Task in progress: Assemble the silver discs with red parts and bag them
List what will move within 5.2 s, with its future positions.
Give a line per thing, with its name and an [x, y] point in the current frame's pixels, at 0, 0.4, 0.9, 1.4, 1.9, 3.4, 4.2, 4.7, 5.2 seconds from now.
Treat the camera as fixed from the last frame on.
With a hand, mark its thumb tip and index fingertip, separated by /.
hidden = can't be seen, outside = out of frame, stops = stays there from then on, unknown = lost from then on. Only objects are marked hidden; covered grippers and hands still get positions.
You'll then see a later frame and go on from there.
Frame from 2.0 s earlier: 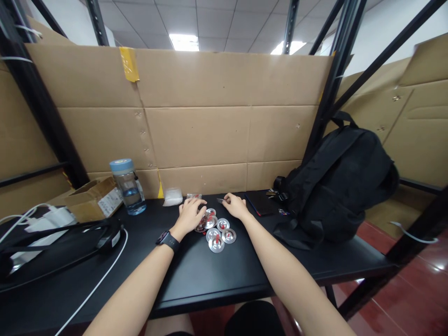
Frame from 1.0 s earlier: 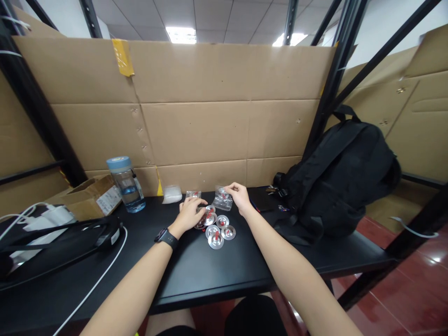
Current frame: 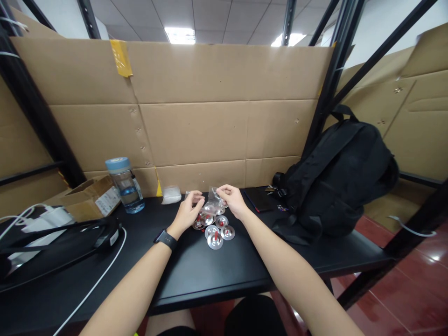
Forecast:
small clear plastic bag: [214, 202] [214, 206] [208, 202] [207, 201] [206, 193] [175, 192] stops
left hand: [204, 201]/[202, 196] [209, 207]/[209, 209] [202, 204]/[205, 193] [202, 202]/[201, 188] [204, 206]/[211, 205] [168, 202]/[172, 201] [167, 205]/[173, 204] [167, 200]/[170, 199] [169, 210]/[179, 200]
right hand: [217, 190]/[218, 193] [215, 193]/[217, 195] [212, 205]/[210, 202] [212, 206]/[212, 186] [212, 200]/[211, 185] [220, 208]/[217, 208] stops

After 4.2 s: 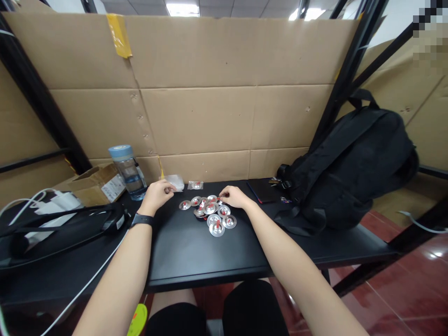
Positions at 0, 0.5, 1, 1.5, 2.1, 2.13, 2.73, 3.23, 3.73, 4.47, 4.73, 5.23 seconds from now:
left hand: [170, 193]/[175, 192] [170, 189]/[173, 187] [172, 198]/[182, 189] [177, 183]/[173, 189] [176, 188]/[178, 187] [176, 188]/[178, 187] [176, 188]/[180, 182] unknown

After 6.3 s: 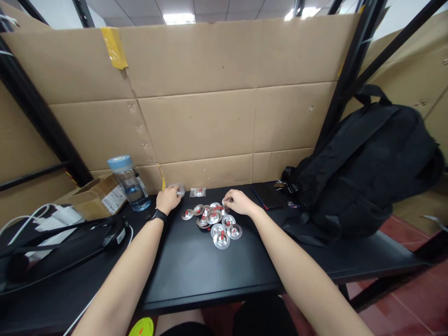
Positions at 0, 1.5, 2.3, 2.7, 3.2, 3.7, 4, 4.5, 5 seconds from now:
small clear plastic bag: [198, 192] [209, 197] [212, 196] [213, 194] [215, 188] [185, 181] [174, 189] [175, 191] [175, 186]
silver disc: [199, 192] [210, 201] [213, 204] [214, 203] [211, 200] stops
left hand: [179, 195]/[180, 192] [204, 195]/[205, 189] [209, 203]/[211, 192] [204, 196]/[201, 181] [214, 205]/[220, 204] [189, 193]/[192, 192] [175, 198]/[178, 197] [178, 195]/[180, 199] [179, 195]/[182, 190]
right hand: [227, 203]/[224, 205] [215, 197]/[214, 199] [216, 201]/[212, 196] [218, 201]/[220, 176] [218, 197]/[220, 182] [220, 196]/[220, 186] [221, 198]/[219, 190] [222, 198]/[220, 192] [225, 198]/[222, 196]

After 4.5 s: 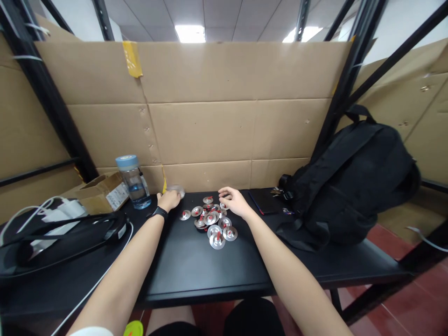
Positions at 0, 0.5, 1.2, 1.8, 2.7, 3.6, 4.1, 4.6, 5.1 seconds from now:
small red part: hidden hidden hidden [226, 202] [227, 203] [229, 208] [230, 211] [231, 209] [219, 201]
left hand: [177, 195]/[179, 199] [178, 195]/[182, 190] [178, 195]/[181, 188] [177, 195]/[181, 190] [190, 199]/[194, 197] [208, 211]/[211, 204] [208, 213]/[210, 206] [206, 210]/[210, 204] [211, 202]/[212, 201]
right hand: [220, 200]/[218, 194] [223, 200]/[220, 198] [223, 203]/[220, 201] [227, 206]/[225, 202] [227, 207]/[226, 199] [227, 211]/[221, 200] [233, 207]/[230, 202] [232, 211]/[235, 214] [220, 198]/[223, 203]

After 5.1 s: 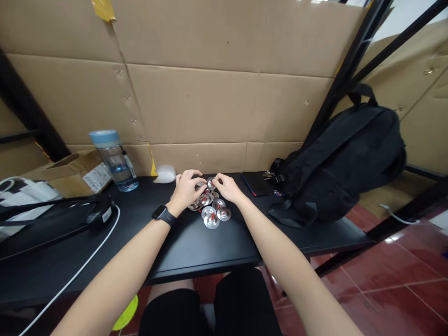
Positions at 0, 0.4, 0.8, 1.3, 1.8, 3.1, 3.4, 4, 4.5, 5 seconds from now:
silver disc: [211, 184] [203, 187] [208, 186] [222, 183] [228, 186] [226, 186] hidden hidden hidden [230, 185]
silver disc: [199, 184] [199, 184] [199, 184] [199, 184] [199, 184] [199, 184] [199, 184] [211, 184] [212, 179] [199, 184]
small red part: [211, 185] [208, 186] [204, 188] [181, 183] [177, 187] hidden hidden hidden hidden hidden
small red part: [200, 183] [200, 183] [200, 183] [200, 183] [200, 183] [200, 183] [200, 183] [207, 181] [213, 179] [199, 185]
left hand: [204, 186]/[205, 185] [205, 187]/[205, 186] [202, 187]/[203, 187] [179, 185]/[178, 185] [173, 187]/[177, 186] [189, 193]/[192, 188] [189, 193]/[192, 189] [191, 194]/[193, 189] [193, 189]/[195, 189] [199, 183]/[199, 183]
right hand: [213, 182]/[216, 187] [205, 184]/[211, 190] [203, 192]/[209, 186] [217, 190]/[221, 184] [224, 188]/[225, 186] [222, 189]/[220, 187] [210, 183]/[206, 181] [215, 184]/[210, 185] [217, 180]/[216, 183] [203, 183]/[203, 185]

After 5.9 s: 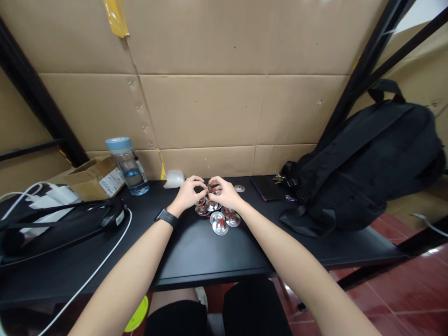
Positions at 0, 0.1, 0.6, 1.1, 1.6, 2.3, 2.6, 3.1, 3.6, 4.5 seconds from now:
silver disc: [212, 189] [214, 189] [237, 184] [238, 189] hidden hidden hidden hidden hidden hidden
silver disc: hidden hidden [185, 201] [185, 201] [185, 201] [209, 191] [212, 191] stops
small red part: [209, 190] [205, 191] [188, 190] [189, 191] [189, 191] hidden hidden hidden hidden hidden
left hand: [205, 191]/[206, 191] [202, 191]/[203, 191] [186, 189]/[186, 191] [183, 191]/[186, 192] [184, 203]/[186, 201] [202, 188]/[202, 190] [208, 188]/[207, 187] [207, 191]/[207, 179] [208, 191]/[207, 181] [205, 190]/[206, 183]
right hand: [210, 196]/[208, 185] [211, 197]/[209, 185] [237, 190]/[237, 183] [237, 190]/[238, 187] [237, 189]/[236, 187] [206, 200]/[207, 187] stops

